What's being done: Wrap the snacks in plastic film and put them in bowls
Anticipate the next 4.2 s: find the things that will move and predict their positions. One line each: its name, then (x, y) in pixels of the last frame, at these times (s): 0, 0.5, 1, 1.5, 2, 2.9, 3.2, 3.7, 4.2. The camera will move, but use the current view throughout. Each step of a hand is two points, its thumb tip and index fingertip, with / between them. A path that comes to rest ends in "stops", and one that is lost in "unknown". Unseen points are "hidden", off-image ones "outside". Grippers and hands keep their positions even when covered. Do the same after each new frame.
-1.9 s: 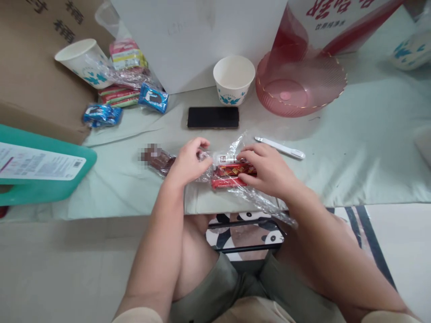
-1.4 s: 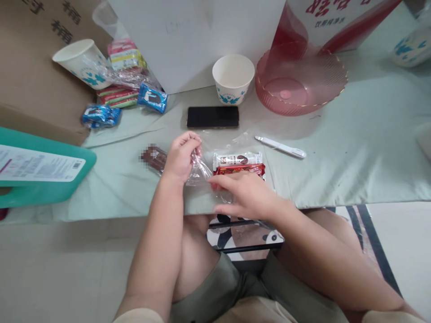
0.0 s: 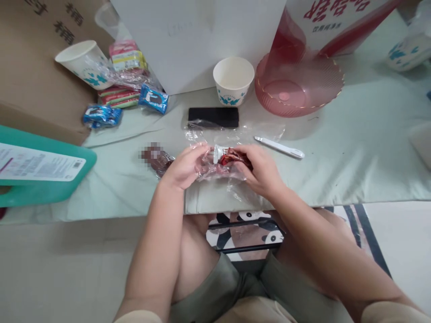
clear plastic film sheet: (222, 175) (221, 179) (221, 179) (220, 178) (224, 178) (224, 175) (225, 176) (232, 173) (233, 168)
bunch of red and white snack bars: (232, 159) (240, 159) (231, 161) (233, 162) (231, 155) (244, 152) (234, 149) (280, 134) (348, 33)
left hand: (212, 146)/(208, 150) (199, 138)/(200, 144) (201, 139)/(201, 145) (202, 138)/(201, 145) (206, 140)/(207, 144) (206, 141)/(207, 143) (209, 143)/(205, 148) (203, 137)/(199, 143) (202, 136)/(198, 143)
right hand: (237, 162)/(231, 152) (261, 147)/(248, 136) (246, 169)/(236, 167) (245, 187)/(236, 187) (245, 160)/(236, 143) (245, 160)/(243, 147) (235, 156)/(233, 141) (258, 144)/(267, 132) (304, 69)/(333, 39)

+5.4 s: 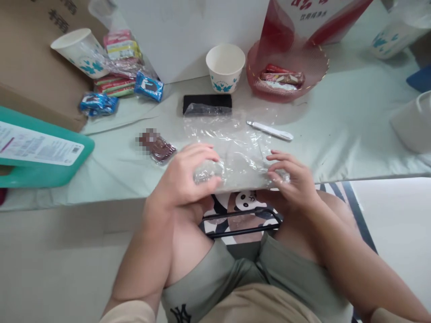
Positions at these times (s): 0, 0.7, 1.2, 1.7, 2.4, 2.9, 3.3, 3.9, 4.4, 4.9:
clear plastic film sheet: (236, 153) (251, 157) (248, 153) (240, 152) (236, 186) (240, 173) (227, 152) (230, 155) (227, 145) (228, 138)
left hand: (222, 178)/(222, 165) (218, 168)/(212, 159) (210, 139)/(208, 140) (208, 137)/(211, 142) (199, 129)/(200, 129) (231, 148)/(246, 138) (221, 128)/(222, 129) (213, 143)/(215, 143) (207, 123)/(207, 120) (223, 139)/(218, 135)
right hand: (268, 173)/(268, 175) (297, 144)/(294, 152) (294, 143)/(292, 150) (270, 166)/(269, 155) (242, 201)/(238, 205) (244, 132)/(251, 140) (235, 132)/(240, 129) (243, 136)/(248, 134) (238, 135)/(247, 115) (236, 127)/(238, 133)

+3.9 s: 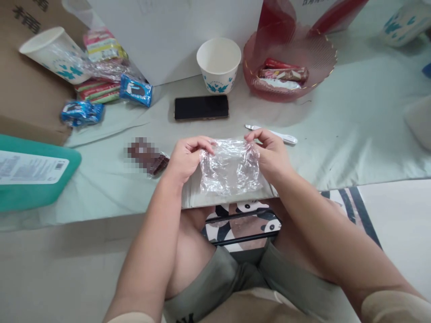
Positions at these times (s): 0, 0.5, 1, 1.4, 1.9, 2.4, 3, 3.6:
clear plastic film sheet: (229, 166) (225, 156) (226, 148) (227, 145) (223, 150) (224, 144) stops
left hand: (209, 153)/(212, 154) (202, 133)/(202, 128) (221, 150)/(215, 144) (212, 144)/(213, 141) (201, 130)/(206, 145) (208, 148)/(205, 136) (230, 151)/(231, 138) (223, 148)/(226, 144)
right hand: (242, 145)/(248, 142) (237, 144)/(246, 120) (234, 137)/(237, 142) (237, 134)/(243, 139) (245, 134)/(252, 145) (236, 142)/(246, 141) (224, 150)/(230, 150) (223, 148)/(234, 131)

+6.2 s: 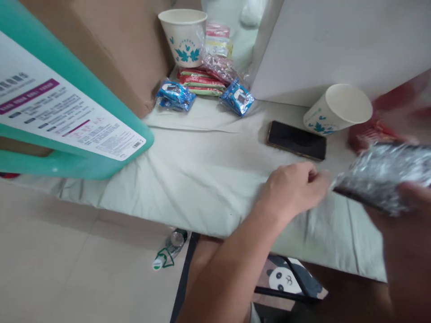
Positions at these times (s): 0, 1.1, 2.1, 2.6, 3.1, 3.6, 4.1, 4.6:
brown snack bars in plastic film: hidden (388, 174) (418, 174) (378, 177) (357, 198) (365, 196) (365, 182) (357, 185)
white utility knife: hidden outside (428, 194) (410, 196) (427, 196) stops
left hand: (334, 173)/(314, 190) (388, 161)/(370, 148) (411, 160)/(391, 143) (362, 166)/(349, 153) (369, 196)/(366, 190) (361, 158)/(345, 158) (315, 150)/(305, 143) (333, 179)/(334, 175)

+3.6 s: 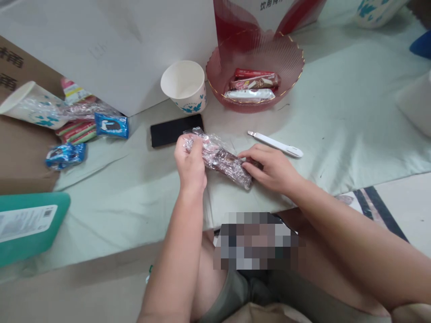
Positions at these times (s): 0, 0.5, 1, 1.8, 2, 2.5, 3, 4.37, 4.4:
brown snack bars in plastic film: (226, 162) (226, 148) (229, 151) (221, 154) (221, 154) (222, 157) (222, 158) (210, 161) (210, 160)
left hand: (202, 135)/(196, 140) (178, 145)/(172, 142) (208, 158)/(211, 152) (197, 146)/(199, 150) (196, 145)/(198, 150) (189, 145)/(186, 160) (185, 145)/(182, 157) (183, 146)/(185, 149) (183, 146)/(185, 148)
right hand: (243, 164)/(235, 161) (280, 143)/(274, 143) (253, 157)/(249, 155) (250, 165)/(247, 156) (258, 153)/(254, 154) (272, 139)/(261, 138) (267, 141)/(257, 142) (255, 159)/(240, 158) (254, 160)/(240, 159)

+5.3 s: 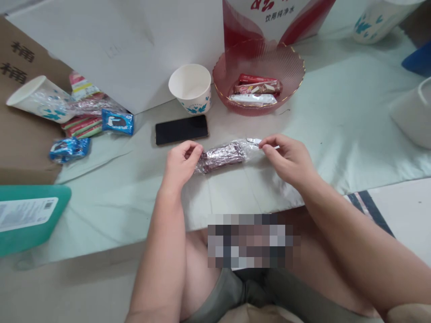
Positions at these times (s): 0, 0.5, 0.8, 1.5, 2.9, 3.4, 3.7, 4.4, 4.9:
brown snack bars in plastic film: (223, 156) (219, 154) (219, 156) (224, 161) (225, 161) (223, 159) (222, 157) (226, 179) (224, 181)
left hand: (204, 150)/(204, 153) (214, 161)/(208, 155) (214, 160)/(208, 160) (218, 164)/(213, 166) (217, 165)/(215, 166) (208, 152)/(210, 156) (202, 146)/(202, 151) (205, 176)/(203, 183) (201, 205)/(195, 217)
right hand: (263, 147)/(258, 150) (261, 151)/(255, 150) (260, 152)/(254, 150) (244, 163)/(239, 154) (246, 161)/(245, 162) (249, 155)/(246, 157) (256, 147)/(247, 146) (253, 168)/(253, 178) (239, 177)/(232, 170)

